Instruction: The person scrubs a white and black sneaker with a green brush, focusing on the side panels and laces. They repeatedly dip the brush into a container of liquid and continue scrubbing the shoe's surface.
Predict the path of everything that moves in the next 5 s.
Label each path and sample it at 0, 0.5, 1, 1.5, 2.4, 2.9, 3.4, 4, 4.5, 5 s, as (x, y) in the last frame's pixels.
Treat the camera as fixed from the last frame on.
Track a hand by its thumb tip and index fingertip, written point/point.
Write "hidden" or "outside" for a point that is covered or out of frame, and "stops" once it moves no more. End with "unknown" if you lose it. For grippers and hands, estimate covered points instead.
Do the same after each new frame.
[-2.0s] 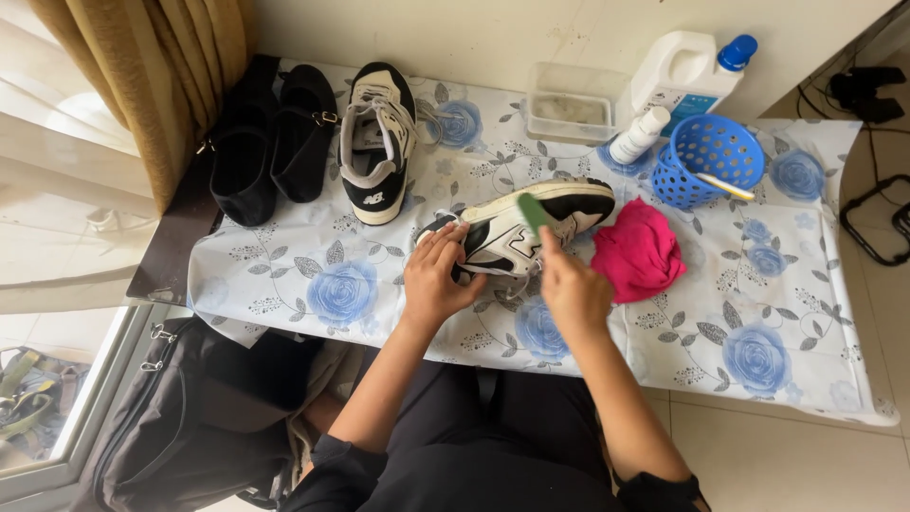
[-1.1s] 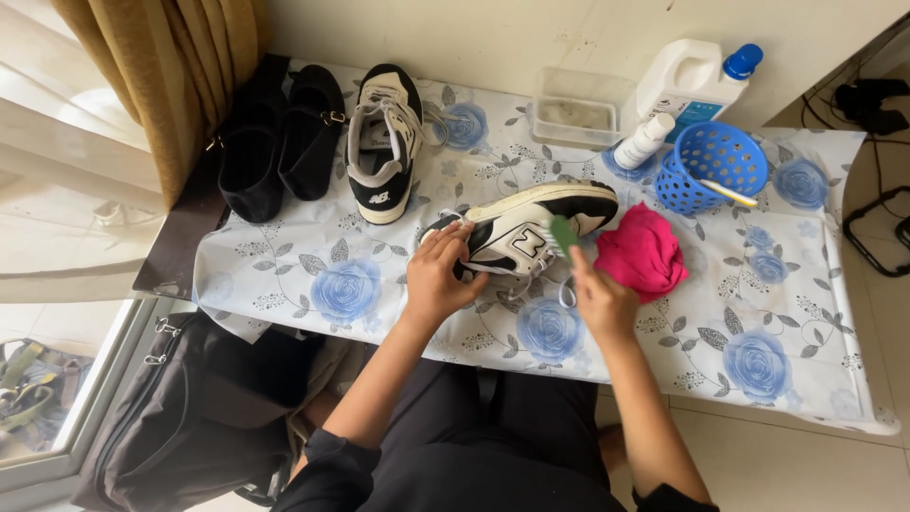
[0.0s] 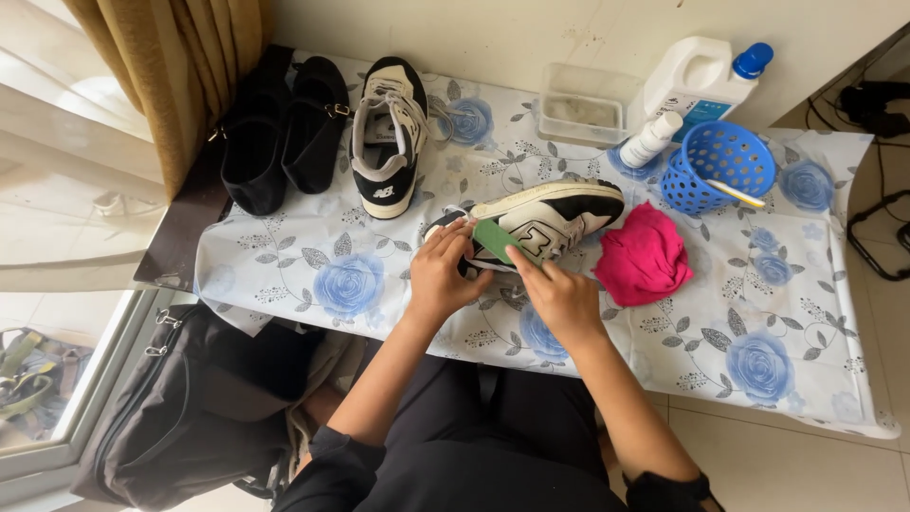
green scrub brush: (509, 250) (514, 252) (565, 218) (507, 263) (583, 248) (580, 242) (567, 238) (597, 238) (550, 264) (536, 245)
right hand: (528, 267)/(505, 243) (532, 275)/(517, 247) (570, 247)/(567, 219) (515, 292)/(506, 263) (579, 283)/(578, 259) (582, 273)/(581, 250) (564, 276)/(558, 266) (592, 268)/(596, 245) (555, 291)/(548, 265) (555, 265)/(533, 245)

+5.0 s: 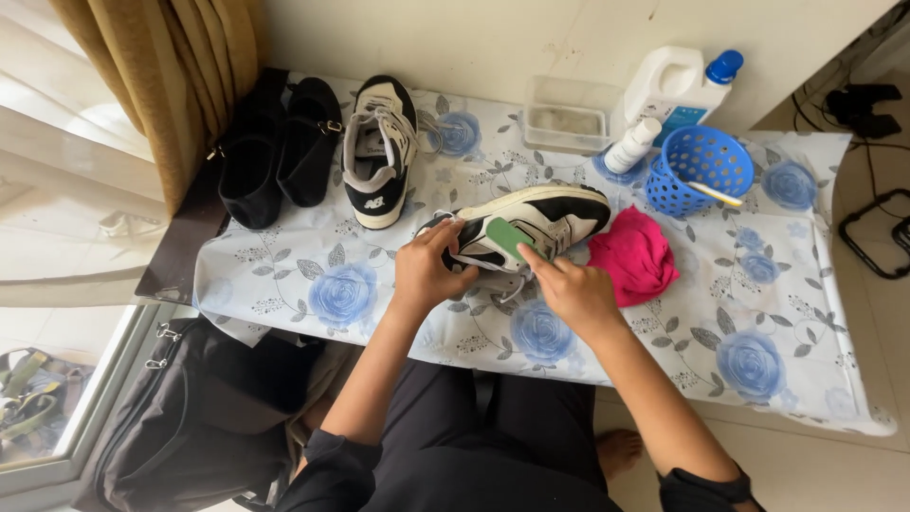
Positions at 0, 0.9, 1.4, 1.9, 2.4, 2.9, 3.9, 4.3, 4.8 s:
green scrub brush: (520, 247) (523, 246) (551, 253) (568, 257) (573, 253) (559, 244) (539, 241) (554, 265) (518, 261)
right hand: (540, 266)/(517, 247) (538, 259)/(520, 243) (565, 269)/(551, 252) (578, 280)/(566, 259) (584, 274)/(573, 254) (569, 260)/(557, 243) (544, 269)/(539, 241) (561, 301)/(554, 268) (527, 294)/(520, 267)

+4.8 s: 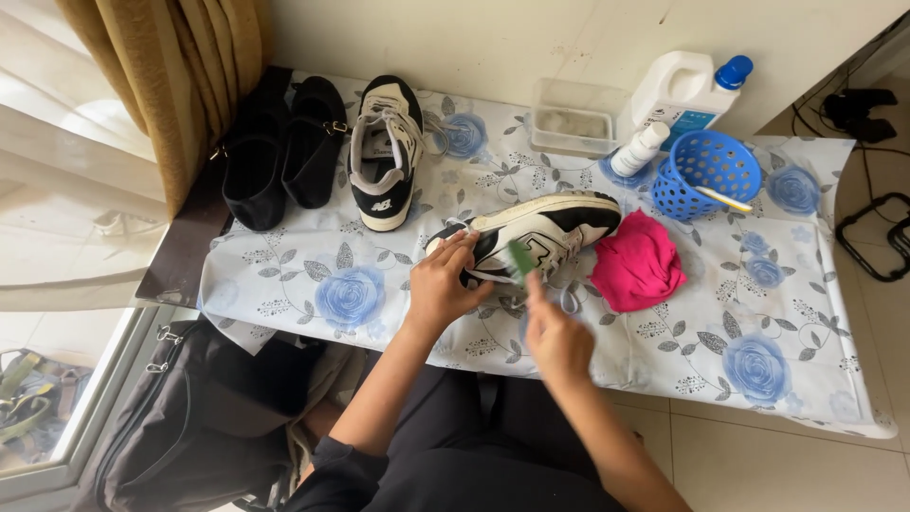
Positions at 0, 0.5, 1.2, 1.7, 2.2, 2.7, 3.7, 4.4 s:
green scrub brush: (528, 269) (531, 247) (512, 298) (629, 176) (585, 130) (611, 144) (572, 259) (578, 250)
left hand: (492, 277)/(469, 270) (493, 277)/(469, 270) (489, 276)/(468, 263) (490, 274)/(468, 267) (494, 274)/(471, 264) (487, 265)/(484, 239) (486, 271)/(487, 250) (490, 272)/(489, 254)
right hand: (535, 303)/(530, 275) (536, 284)/(530, 249) (518, 325)/(514, 299) (629, 208)/(633, 180) (591, 130)/(594, 131) (614, 164)/(616, 147) (574, 292)/(569, 271) (579, 285)/(580, 262)

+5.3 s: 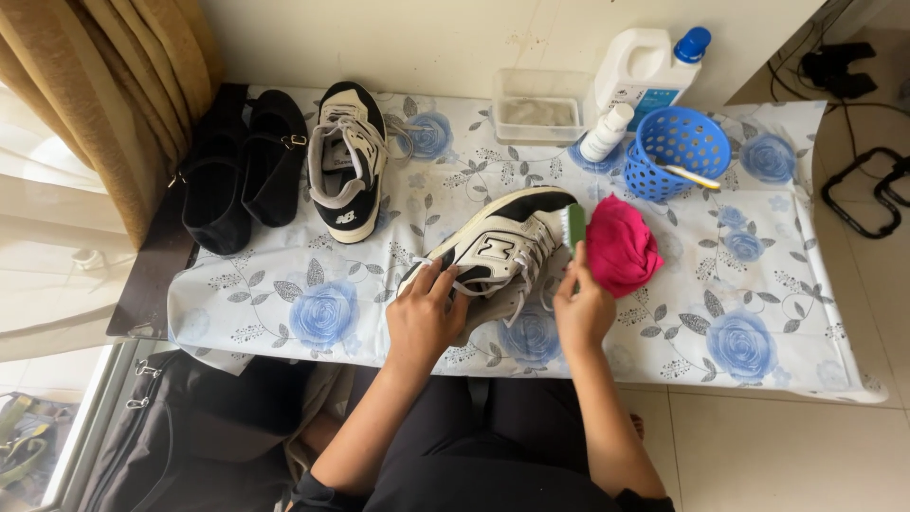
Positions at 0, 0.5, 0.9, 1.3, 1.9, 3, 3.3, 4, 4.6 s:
green scrub brush: (576, 238) (572, 242) (557, 241) (543, 240) (558, 236) (561, 242) (567, 238) (567, 241) (544, 211)
left hand: (459, 285)/(454, 266) (457, 289)/(455, 268) (457, 290)/(455, 269) (457, 291)/(455, 269) (458, 290)/(457, 269) (458, 289)/(454, 267) (452, 285)/(450, 265) (453, 269)/(438, 261) (473, 239)/(496, 234)
right hand: (574, 268)/(574, 248) (571, 272)/(571, 251) (556, 272)/(554, 249) (543, 274)/(541, 251) (557, 269)/(559, 246) (560, 276)/(557, 255) (571, 270)/(569, 247) (566, 273)/(568, 250) (557, 235)/(548, 217)

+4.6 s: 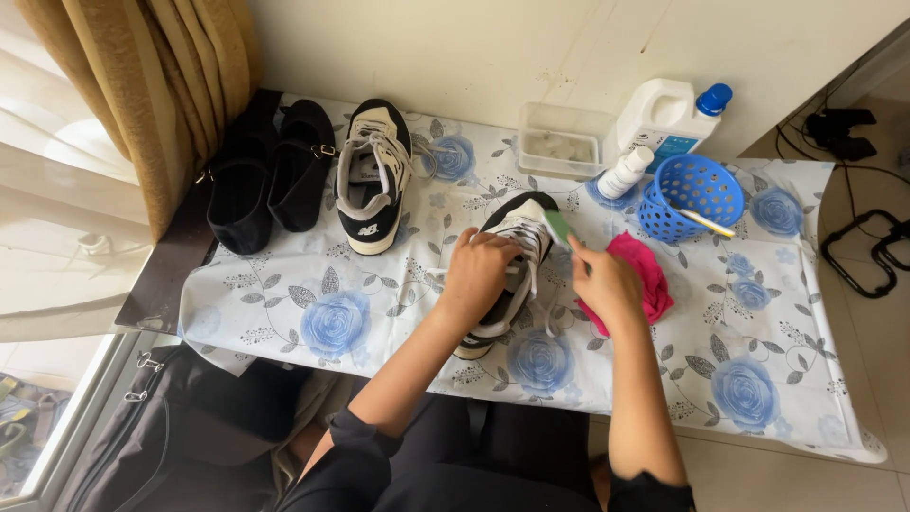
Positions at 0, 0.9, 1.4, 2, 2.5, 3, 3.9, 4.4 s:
green scrub brush: (566, 236) (562, 230) (566, 239) (555, 223) (558, 233) (556, 242) (551, 246) (598, 246)
left hand: (497, 256)/(519, 253) (504, 257)/(519, 254) (506, 256)/(522, 258) (504, 255)/(522, 257) (503, 255)/(522, 258) (495, 248)/(521, 246) (494, 254)/(522, 251) (506, 279)/(519, 251)
right hand: (577, 260)/(569, 242) (577, 250)/(568, 239) (581, 261)/(570, 249) (568, 245)/(558, 229) (569, 257)/(559, 238) (559, 277)/(559, 248) (549, 272)/(551, 245) (594, 270)/(599, 250)

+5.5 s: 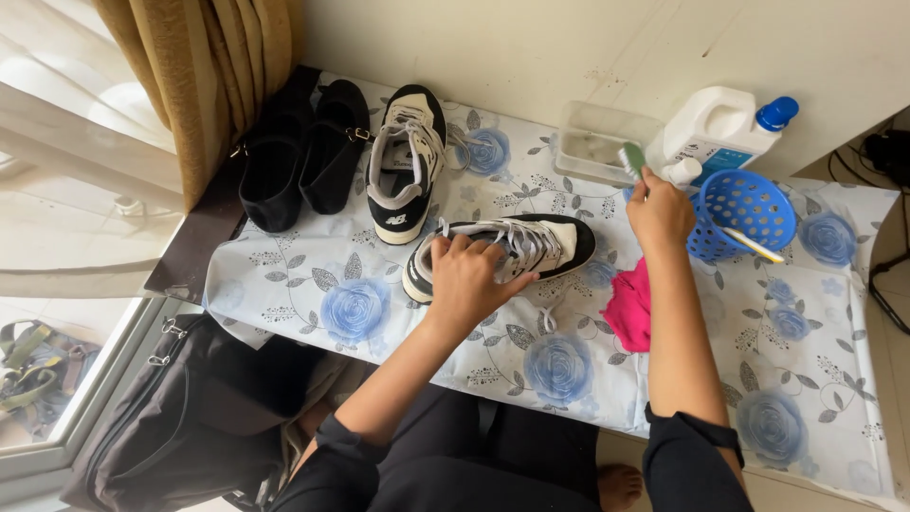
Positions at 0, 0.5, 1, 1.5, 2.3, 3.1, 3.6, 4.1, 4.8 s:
white and black sneaker: (499, 255) (502, 255) (501, 253) (502, 254) (502, 256) (504, 258) (525, 264) (531, 272) (533, 273)
green scrub brush: (638, 171) (573, 263) (569, 241) (569, 279) (567, 280) (562, 267) (547, 276) (511, 312) (526, 295)
left hand: (532, 274)/(500, 256) (530, 253)/(512, 236) (520, 257)/(515, 244) (520, 260)/(517, 246) (521, 262)/(518, 249) (504, 276)/(490, 260) (502, 267)/(488, 279) (491, 264)/(487, 284) (501, 275)/(499, 263)
right hand: (641, 186)/(643, 171) (579, 294)/(585, 272) (569, 267)/(573, 243) (567, 310)/(571, 285) (559, 315)/(570, 288) (553, 304)/(563, 272) (542, 318)/(550, 283) (522, 354)/(518, 318) (526, 336)/(526, 300)

